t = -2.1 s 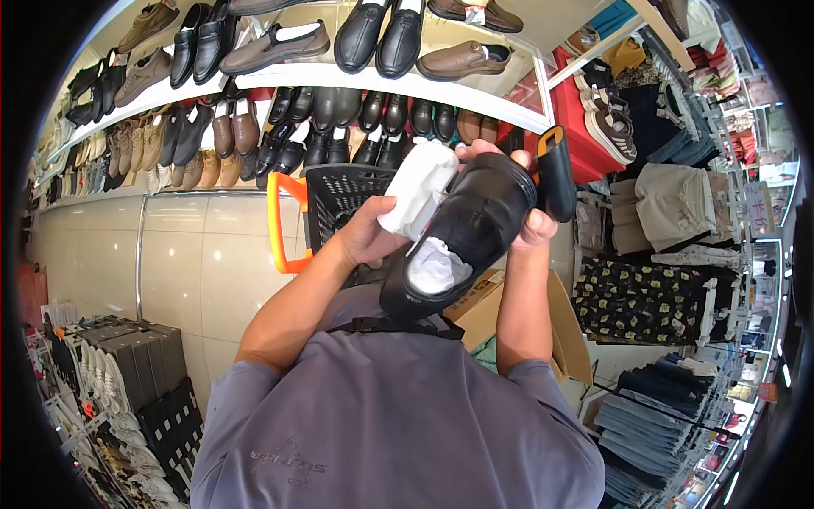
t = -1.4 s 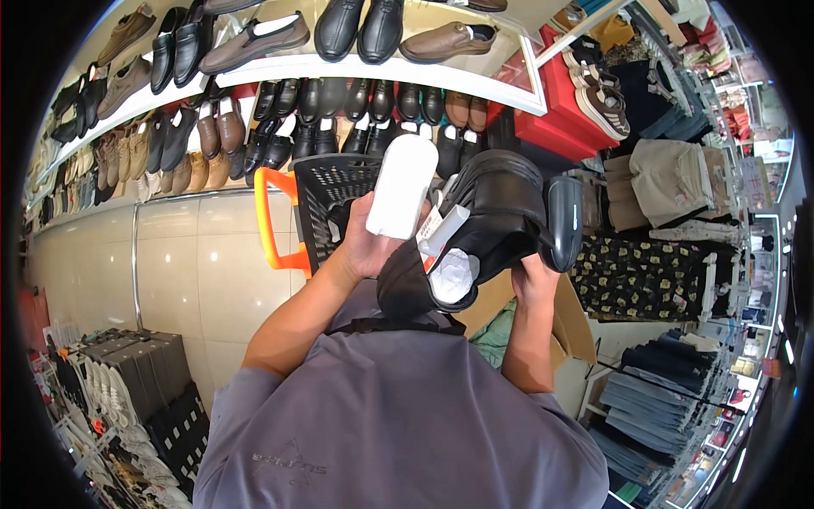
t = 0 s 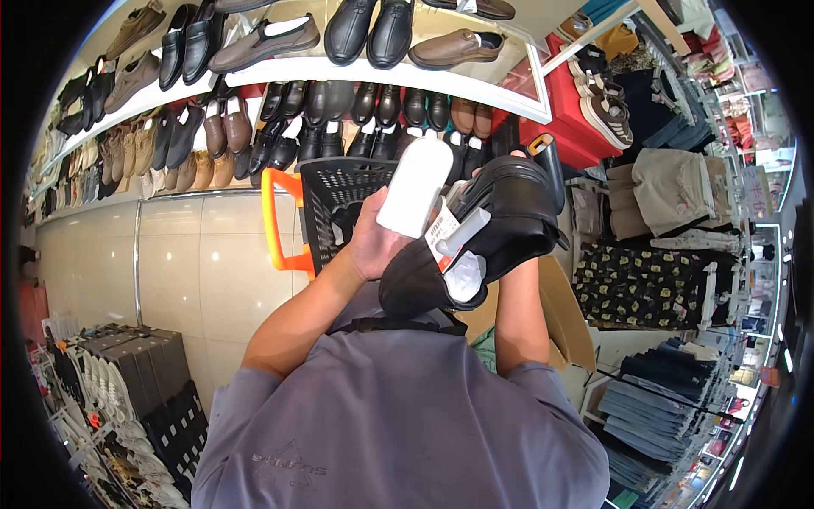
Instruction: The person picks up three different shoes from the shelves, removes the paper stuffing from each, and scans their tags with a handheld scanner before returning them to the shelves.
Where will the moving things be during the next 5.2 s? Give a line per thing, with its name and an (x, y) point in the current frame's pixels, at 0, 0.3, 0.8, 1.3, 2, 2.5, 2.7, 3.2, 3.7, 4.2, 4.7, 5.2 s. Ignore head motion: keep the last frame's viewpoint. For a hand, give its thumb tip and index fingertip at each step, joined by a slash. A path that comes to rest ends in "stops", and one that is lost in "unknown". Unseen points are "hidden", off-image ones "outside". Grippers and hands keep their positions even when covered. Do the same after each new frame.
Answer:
black leather slip-on shoe: (477, 238) (474, 234) (464, 230) (469, 226) (454, 205) (453, 206) (464, 213) (447, 204) (431, 206) (421, 224) (426, 218) (428, 211)
white shoe insert: (416, 186) (416, 187) (399, 185) (419, 166) (407, 157) (403, 157) (421, 161) (418, 157) (359, 140) (421, 173) (451, 179) (441, 181)
handheld barcode scanner: (549, 168) (536, 152) (561, 192) (557, 237) (545, 301) (548, 247) (583, 185) (541, 153) (510, 145) (487, 132) (511, 147) (502, 143)
left hand: (379, 187)/(435, 191) (381, 183)/(433, 188) (378, 199)/(430, 194) (392, 166)/(434, 163) (376, 159)/(420, 152) (372, 159)/(415, 150) (387, 158)/(429, 154) (400, 158)/(442, 160) (362, 164)/(346, 146) (416, 208)/(403, 139) (445, 240)/(428, 154) (444, 233)/(393, 204)
right hand: (525, 167)/(504, 162) (520, 165)/(484, 161) (523, 199)/(483, 185) (513, 194)/(498, 178) (505, 318)/(518, 287) (516, 283)/(518, 242) (562, 202)/(558, 174) (522, 192)/(517, 134) (477, 159)/(490, 135) (453, 150)/(456, 144) (480, 158)/(481, 144) (472, 159)/(474, 139)

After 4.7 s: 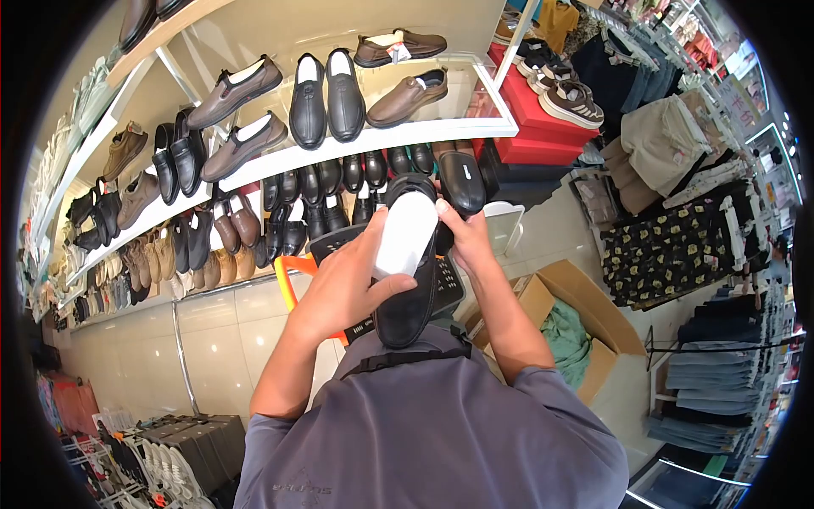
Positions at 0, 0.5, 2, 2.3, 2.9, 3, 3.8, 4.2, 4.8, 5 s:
black leather slip-on shoe: (407, 270) (406, 263) (403, 277) (405, 281) (395, 277) (396, 276) (399, 278) (398, 276) (386, 268) (378, 261)
white shoe insert: (406, 234) (400, 238) (401, 234) (402, 240) (386, 235) (387, 234) (394, 249) (397, 249) (380, 233) (366, 225)
handheld barcode scanner: (462, 182) (451, 182) (460, 196) (460, 203) (450, 199) (450, 198) (455, 200) (456, 204) (447, 211) (440, 241)
left hand: (415, 287)/(382, 219) (416, 281)/(367, 269) (391, 257)/(375, 212) (395, 264)/(380, 214) (391, 259)/(376, 215) (391, 259)/(373, 211) (390, 265)/(372, 203) (397, 266)/(379, 214) (376, 246)/(374, 225) (366, 234)/(364, 220)
right hand: (436, 203)/(436, 189) (428, 207)/(428, 186) (436, 226)/(446, 187) (433, 231)/(444, 199) (421, 226)/(432, 206) (421, 227)/(433, 207) (424, 234)/(437, 203) (427, 236)/(440, 196) (419, 239)/(422, 212) (418, 272)/(422, 239)

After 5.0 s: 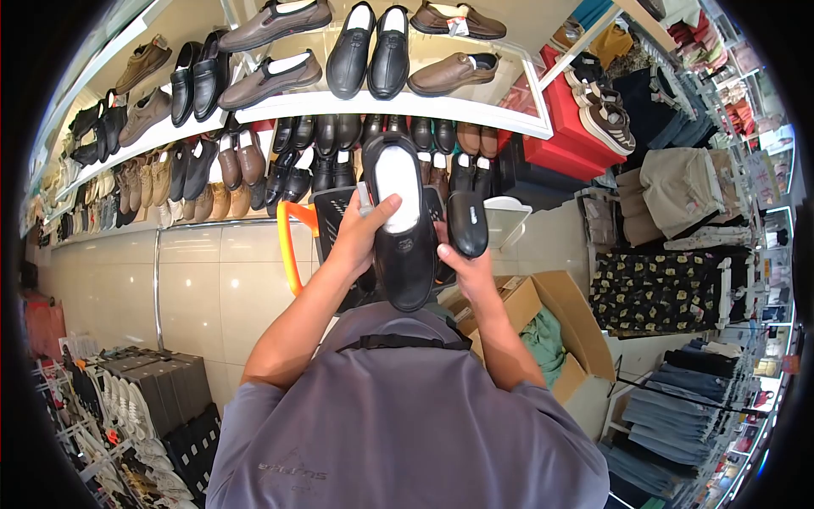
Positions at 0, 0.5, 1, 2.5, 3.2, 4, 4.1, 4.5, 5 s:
black leather slip-on shoe: (401, 229) (436, 229) (393, 231) (551, 81) (543, 99) stops
white shoe insert: (397, 188) (439, 218) (368, 205) (553, 57) (548, 61) hidden hidden hidden hidden
handheld barcode scanner: (467, 224) (485, 230) (455, 222) (550, 205) (518, 204) (442, 262) (426, 270) (395, 281) (401, 277)
left hand: (397, 198)/(394, 182) (396, 207)/(418, 191) (403, 280)/(407, 245) (559, 95)/(537, 77) (533, 103)/(522, 98) (374, 269)/(369, 276) (376, 253)/(372, 257) (360, 267)/(361, 274) (368, 266)/(365, 271)
right hand: (438, 249)/(447, 217) (463, 259)/(467, 219) (435, 252)/(440, 217) (541, 209)/(538, 211) (511, 213)/(511, 217) (443, 276)/(448, 274) (427, 282)/(431, 276) (398, 292)/(401, 284) (402, 289)/(410, 282)

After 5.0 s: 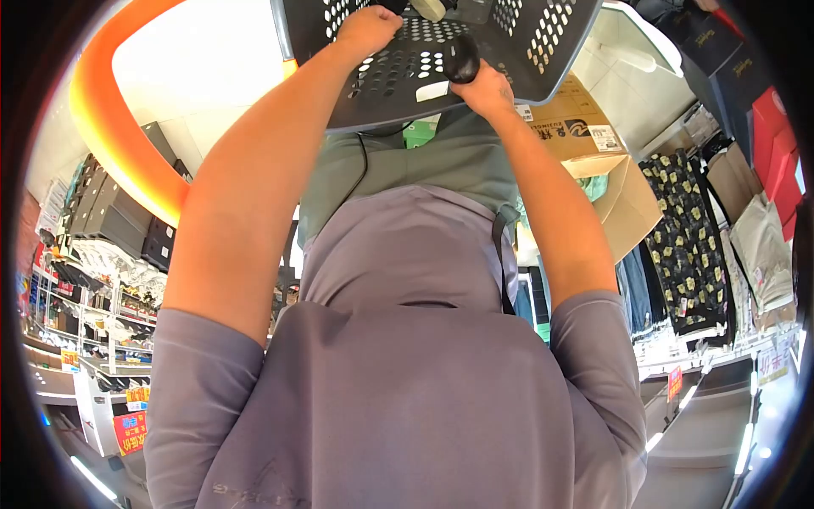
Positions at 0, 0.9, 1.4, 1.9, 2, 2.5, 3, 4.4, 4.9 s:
handheld barcode scanner: (460, 60) hidden hidden (479, 53) (481, 54) (542, 90) (624, 110) (668, 322) (729, 319)
black leather slip-on shoe: hidden hidden hidden hidden hidden (524, 54) (702, 360) (648, 457) (761, 372)

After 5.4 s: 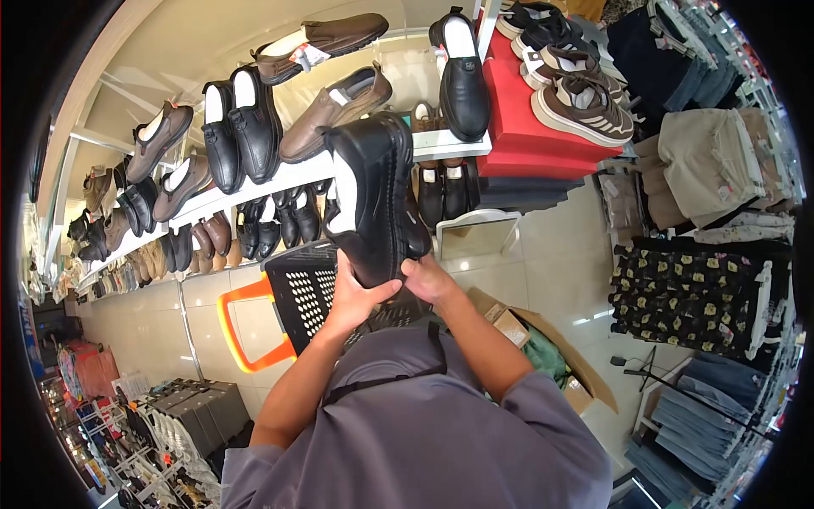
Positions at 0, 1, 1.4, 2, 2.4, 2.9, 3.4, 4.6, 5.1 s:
handheld barcode scanner: (417, 238) (467, 261) (461, 254) (471, 286) (417, 276) (342, 339) (385, 311) (393, 296) hidden
black leather slip-on shoe: (369, 197) (418, 63) (416, 72) (408, 96) stops
left hand: (397, 283)/(368, 239) (440, 112)/(384, 100) (428, 122)/(379, 110) (326, 354)/(326, 361) (354, 304)/(355, 306) (329, 336)/(330, 339) (349, 315)/(348, 317) (368, 293)/(369, 298) unknown
right hand: (402, 265)/(387, 229) (453, 273)/(452, 272) (451, 260)/(447, 263) (461, 284)/(465, 291) (410, 286)/(418, 289) (343, 352)/(353, 340) (380, 324)/(389, 325) (389, 306)/(395, 307) unknown

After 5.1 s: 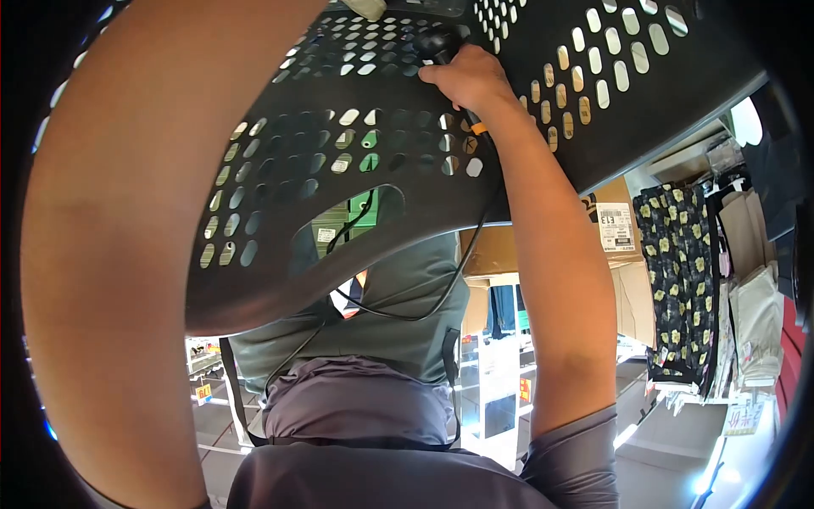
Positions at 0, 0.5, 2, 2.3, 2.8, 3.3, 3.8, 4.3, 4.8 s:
handheld barcode scanner: hidden hidden (635, 487) outside outside outside (624, 474) (673, 417) (622, 398)
dark lace-up sneaker with cream sole: hidden hidden outside outside outside hidden outside (611, 424) (516, 400)

